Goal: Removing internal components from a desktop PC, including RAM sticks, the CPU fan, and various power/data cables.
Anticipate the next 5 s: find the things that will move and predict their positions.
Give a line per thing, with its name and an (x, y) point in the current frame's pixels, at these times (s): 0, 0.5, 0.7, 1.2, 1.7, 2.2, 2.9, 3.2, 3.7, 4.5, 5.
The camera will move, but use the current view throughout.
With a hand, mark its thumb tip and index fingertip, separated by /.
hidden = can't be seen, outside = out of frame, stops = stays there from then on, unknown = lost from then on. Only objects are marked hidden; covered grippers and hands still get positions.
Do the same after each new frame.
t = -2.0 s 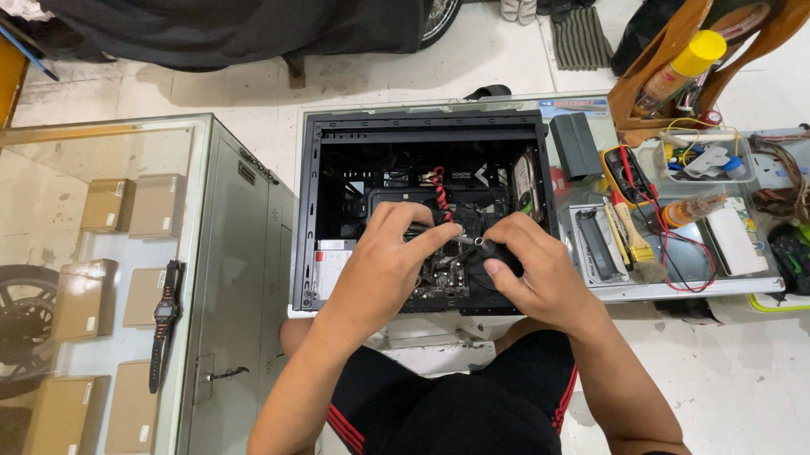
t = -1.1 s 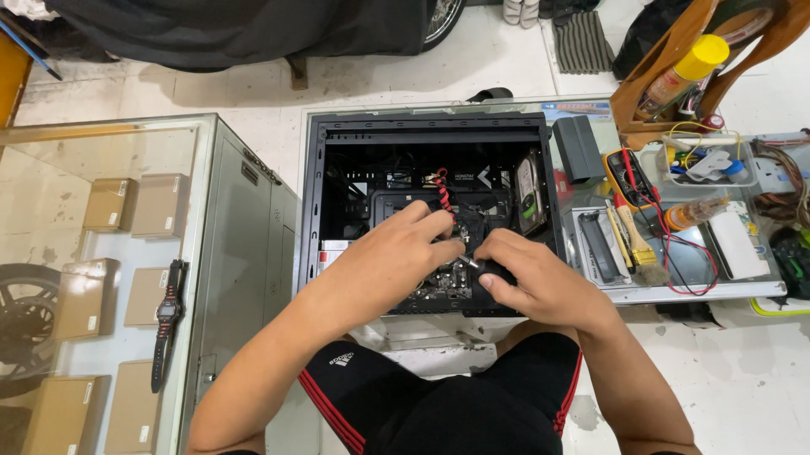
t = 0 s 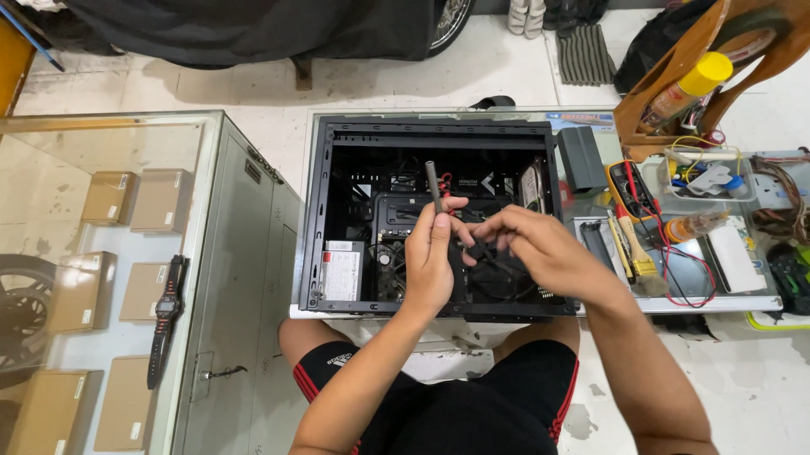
black-handled screwdriver: (445, 234) (480, 244) (480, 241) (483, 239) (511, 237) (515, 234) (485, 232) (478, 233) (502, 233) (625, 119) (582, 127)
dark gray bit case sleeve: (582, 159) (582, 159) (582, 159) (582, 159) (582, 159) (582, 159) (582, 159) (582, 159) (582, 159) (582, 159) (706, 141)
left hand: (438, 213)/(464, 203) (483, 244)/(504, 231) (482, 238)/(502, 221) (488, 240)/(497, 222) (511, 242)/(516, 216) (512, 244)/(519, 220) (476, 237)/(485, 217) (466, 237)/(475, 217) (499, 237)/(505, 222) (613, 142)/(608, 133) (601, 147)/(568, 126)
right hand: (517, 234)/(479, 235) (518, 183)/(512, 149) (518, 186)/(515, 148) (524, 194)/(519, 156) (561, 190)/(570, 165) (563, 198)/(577, 189) (538, 206)/(543, 200) (531, 215)/(530, 208) (556, 213)/(551, 201) (592, 275)/(605, 257) (611, 290)/(618, 278)

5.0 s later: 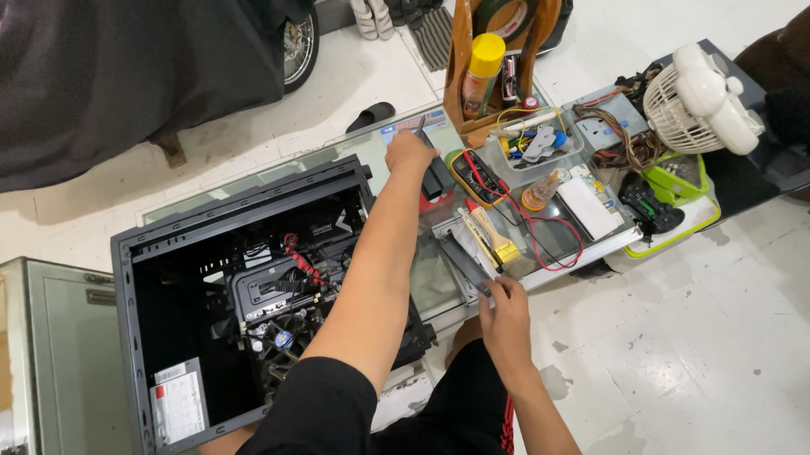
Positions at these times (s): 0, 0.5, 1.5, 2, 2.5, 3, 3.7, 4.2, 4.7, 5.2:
black-handled screwdriver: (416, 138) (411, 137) (367, 134) (358, 135) (398, 160) (384, 163) (378, 165) (337, 154) (187, 322) (180, 357)
dark gray bit case sleeve: (434, 177) (437, 178) (427, 154) (422, 158) (462, 187) (445, 186) (440, 190) (427, 140) (420, 147) (422, 151)
dark screwdriver bit tray: (464, 263) (470, 258) (482, 236) (468, 243) (491, 230) hidden hidden hidden hidden hidden
left hand: (440, 151)/(406, 140) (441, 157)/(406, 147) (402, 123)/(394, 130) (395, 124)/(384, 129) (437, 148)/(428, 148) (420, 149)/(414, 155) (414, 151)/(411, 156) (356, 114)/(357, 119) (170, 285)/(201, 273) (157, 347)/(180, 340)
right hand: (483, 296)/(485, 282) (486, 292)/(487, 279) (506, 272)/(525, 255) (492, 278)/(504, 264) (484, 240)/(525, 205) (462, 232)/(486, 193) (451, 231)/(469, 197) (422, 163)/(449, 128) (435, 163)/(421, 128) (436, 163)/(419, 123)

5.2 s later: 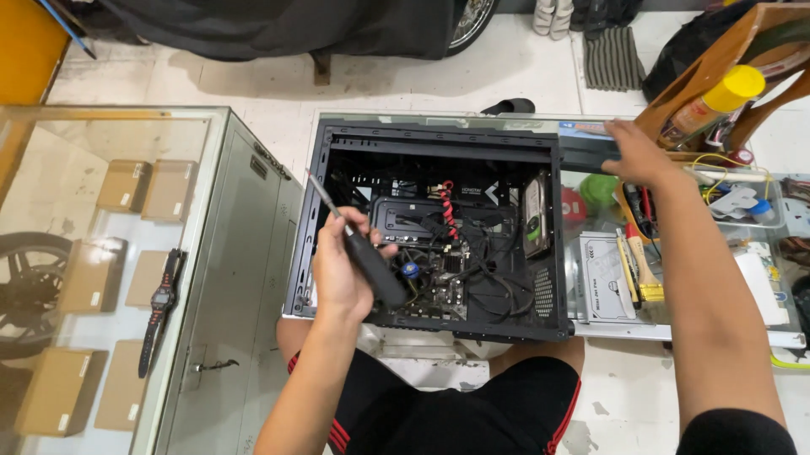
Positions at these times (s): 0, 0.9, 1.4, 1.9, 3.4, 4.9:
black-handled screwdriver: (353, 236) (507, 234) (528, 250) (539, 235) (473, 209) hidden
open black PC case: (430, 227) (430, 227) (424, 215) (412, 212) (400, 202) (407, 212)
left hand: (341, 218)/(358, 222) (303, 246)/(297, 217) (292, 257)/(284, 234) (285, 255)/(291, 230) (424, 210)/(420, 179) (346, 191)/(346, 177)
right hand: (602, 170)/(604, 125) (555, 244)/(562, 227) (556, 274)/(577, 265) (556, 277)/(580, 272) (521, 221)/(535, 207) (562, 239)/(568, 229)

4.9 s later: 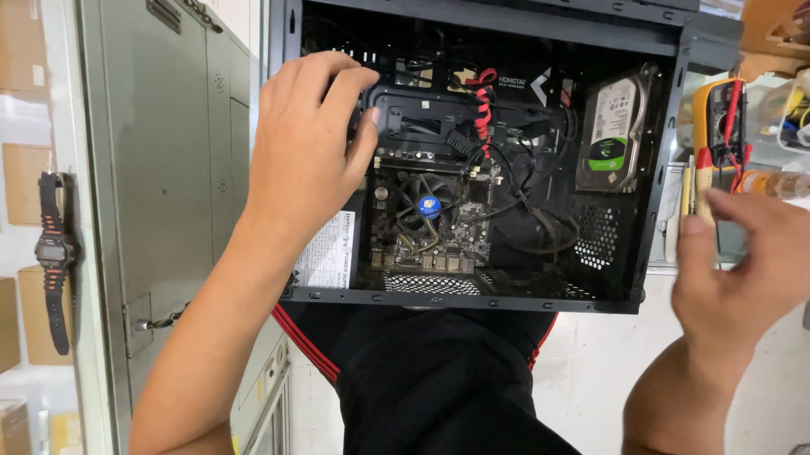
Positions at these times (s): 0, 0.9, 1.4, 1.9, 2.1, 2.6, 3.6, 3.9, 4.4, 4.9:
open black PC case: (471, 152) (459, 149) (456, 149) (457, 150) (453, 150) (452, 153) (461, 149) (460, 152) (470, 150) (489, 152)
black cable with blue USB connector: (496, 209) (469, 203) (469, 203) (468, 205) (468, 204) (504, 172) (551, 89) (526, 83) hidden hidden
left hand: (367, 108)/(370, 81) (357, 102)/(363, 77) (355, 103)/(362, 76) (351, 104)/(363, 76) (349, 105)/(363, 76) (351, 104)/(362, 74) (349, 102)/(361, 75) (346, 101)/(359, 71) (359, 114)/(368, 109) (342, 147)/(348, 158)
right hand: (698, 208)/(712, 194) (474, 219)/(484, 217) (478, 216)/(484, 217) (476, 216)/(484, 219) (479, 214)/(486, 217) (525, 166)/(522, 169) (564, 100)/(573, 87) (536, 96)/(545, 71) (512, 187)/(516, 187) (508, 180)/(483, 168)

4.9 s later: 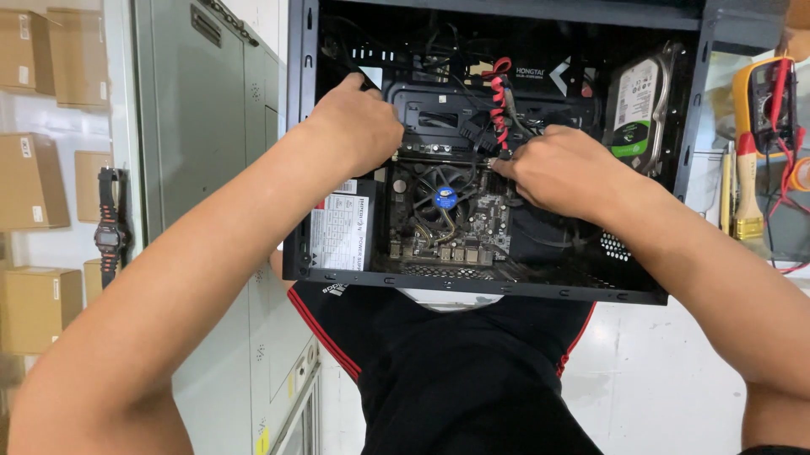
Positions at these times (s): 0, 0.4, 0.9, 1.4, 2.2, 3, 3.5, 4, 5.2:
RAM stick: (443, 159) (443, 159) (443, 159) (443, 159) (448, 153) (468, 147) (469, 146) (459, 153) (697, 76)
left hand: (356, 145)/(362, 155) (357, 151)/(368, 152) (365, 154)/(377, 159) (360, 162)/(372, 158) (401, 132)/(406, 134) (425, 126)/(436, 126) (438, 121)/(444, 119) (405, 140)/(409, 126) (408, 119)/(419, 95)
right hand: (521, 172)/(496, 162) (520, 186)/(507, 172) (525, 173)/(511, 170) (542, 172)/(496, 158) (497, 163)/(499, 161) (490, 164)/(508, 158) (491, 164)/(504, 156) (501, 157)/(513, 156) (723, 114)/(722, 116)

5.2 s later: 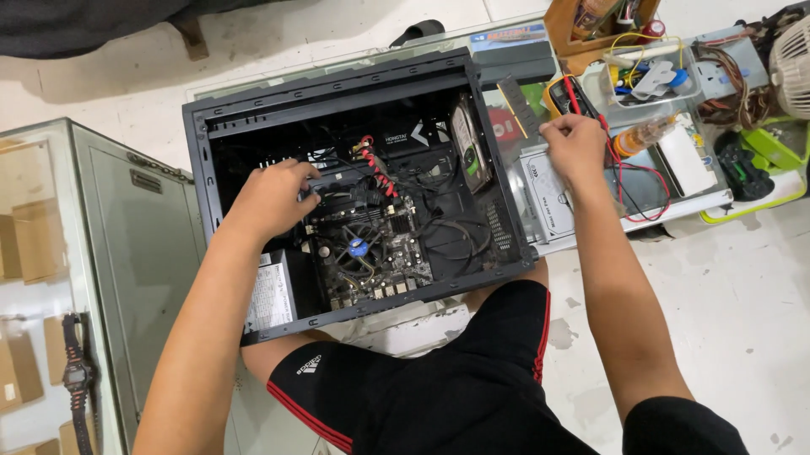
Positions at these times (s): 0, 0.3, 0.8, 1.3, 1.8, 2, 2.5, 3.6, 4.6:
RAM stick: (520, 109) (506, 122) hidden hidden hidden hidden hidden hidden hidden
black SATA data cable: hidden hidden (404, 204) (404, 204) (392, 200) (389, 197) (407, 188) (390, 167) hidden
right hand: (545, 127)/(546, 128) (517, 133)/(519, 137) (521, 141)/(521, 151) (518, 117)/(515, 111) (399, 216)/(397, 217) (390, 211)/(393, 208) (403, 188)/(405, 185) (404, 197)/(395, 196) (426, 237)/(424, 229)

